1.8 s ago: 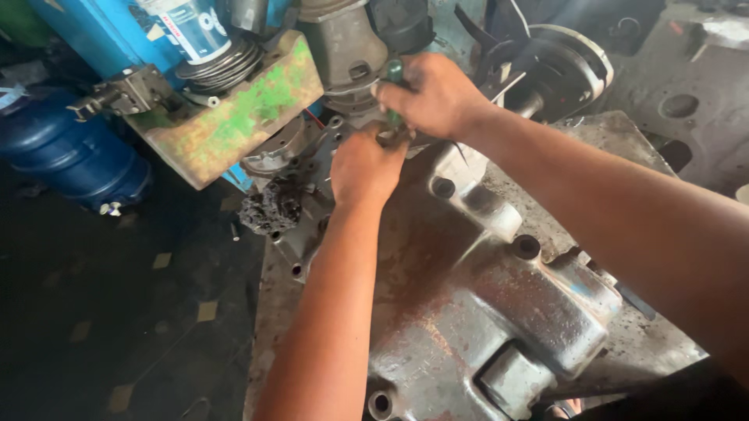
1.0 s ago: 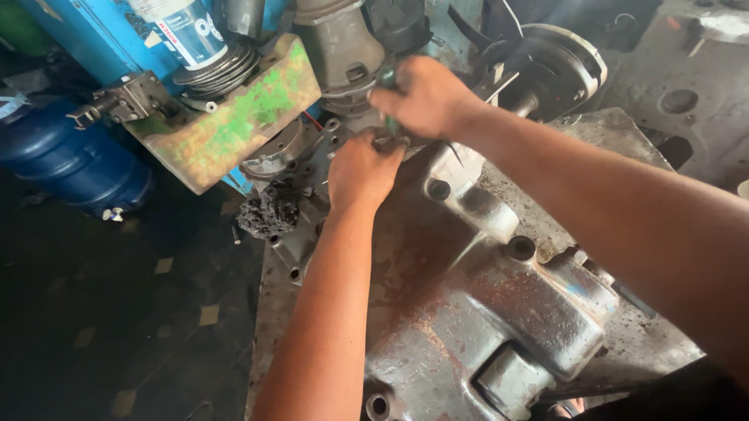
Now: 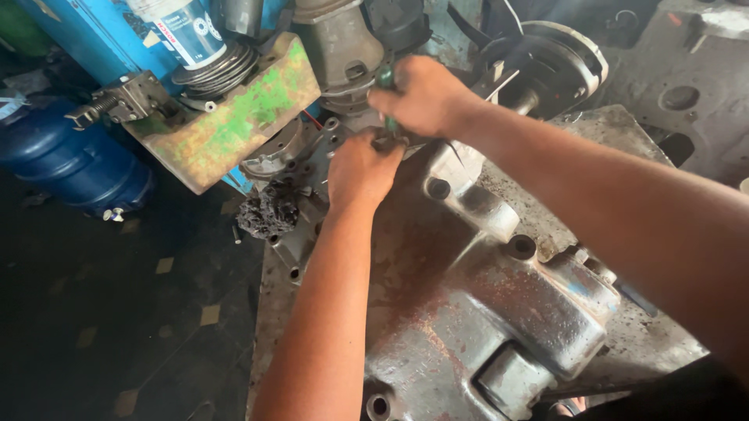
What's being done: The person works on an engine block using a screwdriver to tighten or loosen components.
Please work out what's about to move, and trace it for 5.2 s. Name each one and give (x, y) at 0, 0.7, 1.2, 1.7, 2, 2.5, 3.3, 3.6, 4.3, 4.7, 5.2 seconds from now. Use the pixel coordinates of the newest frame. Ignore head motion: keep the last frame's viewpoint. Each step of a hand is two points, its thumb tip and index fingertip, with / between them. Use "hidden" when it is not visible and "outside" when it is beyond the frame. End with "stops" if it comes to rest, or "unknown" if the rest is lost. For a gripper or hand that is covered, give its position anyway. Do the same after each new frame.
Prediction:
green-handled screwdriver: (389, 105) (379, 120) (378, 117) (384, 110) (378, 117) (378, 118) (390, 98) (393, 97) (381, 108) (389, 95) (390, 100)
right hand: (373, 100)/(390, 106) (364, 125)/(393, 114) (369, 120)/(390, 119) (369, 105)/(396, 112) (360, 113)/(394, 112) (363, 120)/(398, 116) (379, 80)/(392, 98) (379, 80)/(393, 97) (369, 106)/(393, 122) (375, 85)/(384, 103) (376, 92)/(385, 104)

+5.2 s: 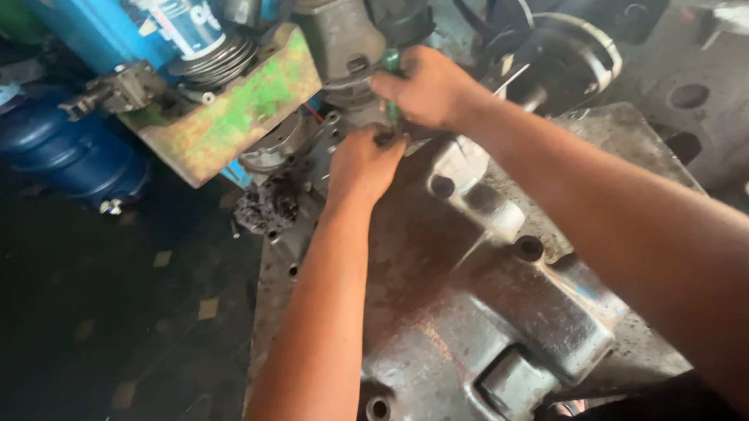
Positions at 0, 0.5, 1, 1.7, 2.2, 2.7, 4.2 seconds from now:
green-handled screwdriver: (392, 94) (379, 103) (376, 107) (388, 103) (381, 100) (391, 90) (382, 102)
right hand: (378, 85)/(388, 97) (362, 108)/(375, 87) (364, 112)/(372, 76) (371, 102)/(387, 109) (362, 99)/(397, 97) (368, 86)/(408, 96) (369, 108)/(390, 99)

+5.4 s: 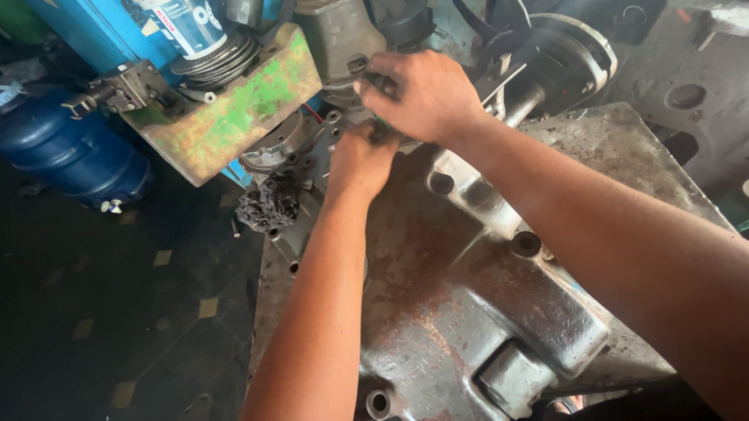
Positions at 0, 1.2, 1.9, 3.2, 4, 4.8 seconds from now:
green-handled screwdriver: (379, 99) (379, 120) (386, 119) (386, 110) (379, 108) (378, 113)
right hand: (363, 90)/(376, 79) (366, 124)/(372, 103) (374, 127)/(395, 106) (371, 104)/(390, 82) (385, 112)/(369, 81) (387, 116)/(371, 91)

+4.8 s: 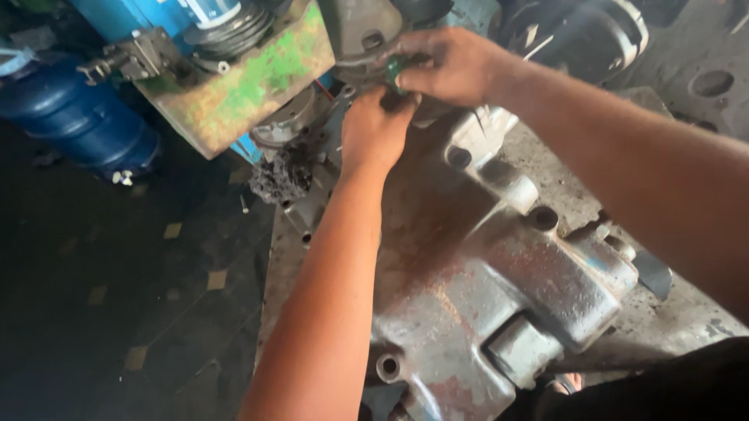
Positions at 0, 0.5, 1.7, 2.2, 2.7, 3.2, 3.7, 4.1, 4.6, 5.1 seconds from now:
left hand: (418, 94)/(397, 93) (417, 93)/(404, 92) (418, 99)/(394, 96) (421, 98)/(411, 93) (418, 101)/(410, 97) (414, 97)/(400, 98) (407, 83)/(395, 83) (411, 104)/(399, 109) (415, 106)/(402, 115) (416, 86)/(399, 97)
right hand: (403, 84)/(388, 58) (399, 84)/(384, 70) (388, 89)/(401, 61) (391, 88)/(392, 66) (387, 73)/(390, 55) (385, 91)/(390, 74) (387, 82)/(397, 55) (393, 99)/(385, 67) (380, 90)/(389, 61) (380, 78)/(400, 56)

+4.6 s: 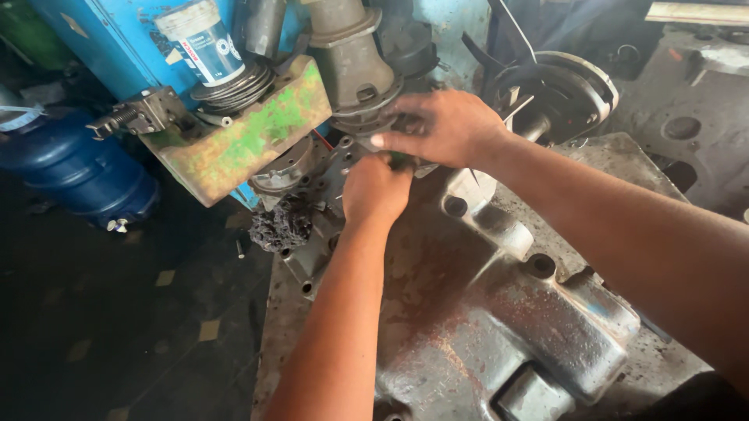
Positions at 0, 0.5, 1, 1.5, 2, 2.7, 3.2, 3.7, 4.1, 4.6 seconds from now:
green-handled screwdriver: (398, 150) (396, 140) (400, 147) (401, 150) (398, 127) (404, 129) (403, 143) (420, 111) (407, 126) (402, 129)
left hand: (414, 159)/(402, 166) (415, 142)/(399, 150) (411, 153)/(402, 154) (419, 162)/(406, 168) (416, 144)/(403, 150) (426, 146)/(409, 157) (421, 158)/(404, 162) (366, 142)/(364, 153) (342, 142)/(348, 153) (358, 163)/(351, 177)
right hand: (382, 148)/(390, 120) (382, 136)/(399, 115) (382, 148)/(405, 124) (385, 145)/(400, 122) (388, 126)/(408, 118) (390, 129)/(416, 122) (386, 139)/(408, 118) (403, 86)/(425, 100) (398, 139)/(406, 136) (391, 146)/(418, 141)

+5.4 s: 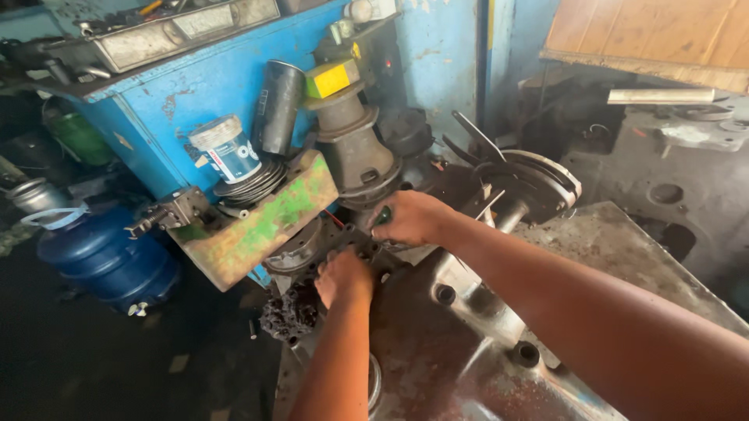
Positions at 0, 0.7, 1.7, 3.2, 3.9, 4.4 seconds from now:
green-handled screwdriver: (382, 222) (376, 231) (366, 226) (365, 222) (352, 205) (354, 206)
left hand: (374, 265)/(357, 253) (375, 239)/(366, 246) (367, 249)/(361, 240) (371, 243)/(365, 233) (372, 237)/(364, 228) (374, 237)/(364, 235)
right hand: (376, 237)/(372, 228) (369, 245)/(371, 231) (361, 230)/(369, 207) (358, 232)/(363, 204) (345, 212)/(342, 182) (347, 210)/(347, 186)

